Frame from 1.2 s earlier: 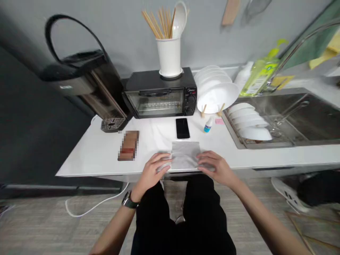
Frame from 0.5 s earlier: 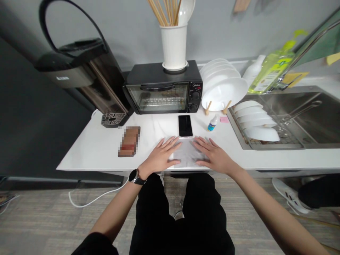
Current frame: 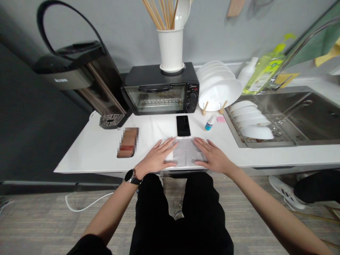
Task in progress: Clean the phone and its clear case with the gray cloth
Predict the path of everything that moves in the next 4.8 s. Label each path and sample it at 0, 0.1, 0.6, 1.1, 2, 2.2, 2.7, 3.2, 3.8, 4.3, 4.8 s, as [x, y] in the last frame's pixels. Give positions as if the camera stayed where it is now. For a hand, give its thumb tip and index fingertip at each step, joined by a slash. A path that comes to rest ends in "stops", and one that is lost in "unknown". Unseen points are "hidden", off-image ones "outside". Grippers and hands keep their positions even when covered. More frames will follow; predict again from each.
small spray bottle with blue label: [209, 123] [209, 123] [210, 122] [196, 155] [213, 157] [211, 162] [212, 156] hidden hidden hidden [224, 127]
left hand: [176, 166]/[179, 144] [176, 166]/[179, 144] [176, 143]/[173, 128] [196, 154]/[189, 153] [164, 138]/[168, 143] [165, 138]/[168, 143] [166, 139]/[168, 144] [167, 140]/[169, 144] [166, 140]/[168, 144] [202, 183]/[202, 186] [187, 161]/[188, 154]
right hand: [195, 163]/[193, 141] [195, 162]/[194, 140] [207, 125]/[214, 116] [189, 159]/[190, 156] [220, 148]/[208, 141] [214, 150]/[205, 141] [211, 150]/[206, 138] [196, 147]/[189, 142] [199, 148]/[190, 143] [205, 186]/[192, 178] [218, 132]/[227, 117]

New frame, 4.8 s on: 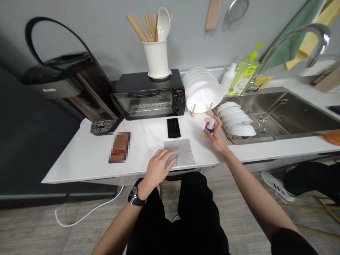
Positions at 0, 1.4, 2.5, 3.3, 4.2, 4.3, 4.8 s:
small spray bottle with blue label: [210, 127] [204, 119] stops
black smartphone: [173, 127] [175, 127] [177, 127] [174, 130] [169, 124] [169, 124] [167, 121]
left hand: [176, 161]/[178, 155] [167, 138]/[173, 124] [173, 134]/[176, 121] [171, 136]/[175, 122] [170, 133]/[169, 116] [170, 133]/[169, 115] [171, 130]/[169, 114]
right hand: [205, 132]/[211, 118] [183, 123]/[182, 123] [186, 118]/[184, 125] [184, 119]/[184, 126] [177, 126]/[174, 122] [178, 126]/[174, 121] [179, 122]/[176, 119]

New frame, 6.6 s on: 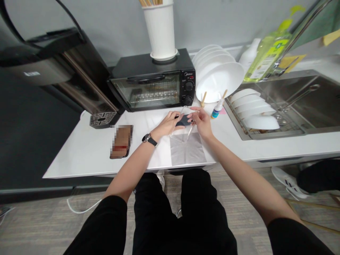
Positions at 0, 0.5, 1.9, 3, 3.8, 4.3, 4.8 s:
gray cleaning cloth: [186, 149] [186, 149] [193, 141] [195, 137] [199, 140] [182, 143] [177, 152]
clear phone case: [184, 124] [183, 129] [180, 145] [181, 144] [182, 144] [178, 144] [183, 142]
left hand: [185, 129]/[186, 115] [179, 121]/[183, 113] [179, 157]/[170, 129] stops
right hand: [192, 111]/[190, 109] [192, 114]/[190, 109] [191, 140]/[188, 139] [193, 134]/[191, 136] [197, 138]/[195, 141] [182, 140]/[177, 141] [175, 153]/[173, 156]

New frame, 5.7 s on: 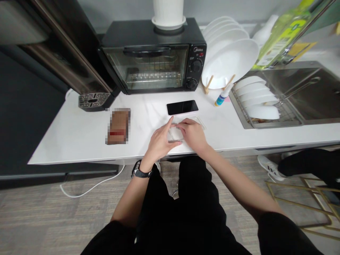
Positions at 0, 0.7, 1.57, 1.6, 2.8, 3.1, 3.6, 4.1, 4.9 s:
gray cleaning cloth: [182, 130] [194, 132] [172, 137] [172, 137] [187, 128] [173, 137] [196, 131] [195, 124] [185, 137]
right hand: [182, 127]/[176, 128] [194, 132]/[189, 134] [175, 132]/[170, 131] [174, 133]/[168, 132] [186, 125]/[183, 126] [174, 134]/[170, 137] [197, 130]/[194, 133] [198, 121]/[195, 123] [187, 137]/[183, 140]

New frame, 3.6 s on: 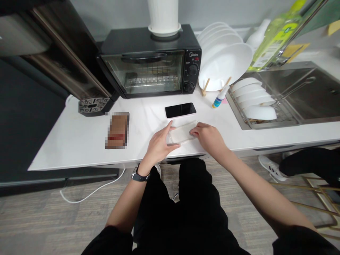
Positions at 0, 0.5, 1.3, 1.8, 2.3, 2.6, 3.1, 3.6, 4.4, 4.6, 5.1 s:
gray cleaning cloth: [194, 133] [193, 126] [183, 139] [197, 127] [171, 139] [185, 137] [195, 127] [171, 140] [195, 130] [188, 131] [179, 141]
right hand: [195, 132]/[192, 135] [195, 124]/[192, 125] [185, 139]/[181, 142] [199, 124]/[196, 126] [175, 140]/[171, 142] [188, 138]/[186, 141] [197, 124]/[196, 127] [172, 137]/[169, 140] [199, 124]/[196, 127] [190, 125]/[188, 128] [180, 141]/[178, 144]

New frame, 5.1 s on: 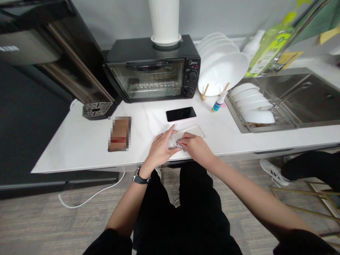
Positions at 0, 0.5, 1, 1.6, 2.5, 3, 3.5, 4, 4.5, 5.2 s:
gray cleaning cloth: [181, 144] [192, 134] [184, 144] [203, 131] [185, 140] [200, 134] [173, 148] [201, 132] [182, 144] [185, 142]
clear phone case: [188, 135] [184, 136] [182, 138] [183, 140] [184, 134] [187, 139] [185, 135] [187, 139] [187, 135] [186, 136]
left hand: [179, 149]/[176, 124] [179, 148]/[177, 125] [177, 148]/[176, 130] [181, 142]/[175, 134] [179, 142]/[184, 141] [178, 143]/[184, 137] [173, 144]/[184, 140] [178, 143]/[185, 137] [175, 144]/[185, 140] [175, 143]/[183, 141]
right hand: [181, 143]/[179, 147] [195, 131]/[194, 133] [187, 139]/[185, 139] [215, 123]/[211, 125] [187, 138]/[179, 134] [201, 131]/[192, 126] [179, 150]/[170, 142] [205, 128]/[196, 122] [181, 151]/[173, 144] [182, 149]/[176, 141]

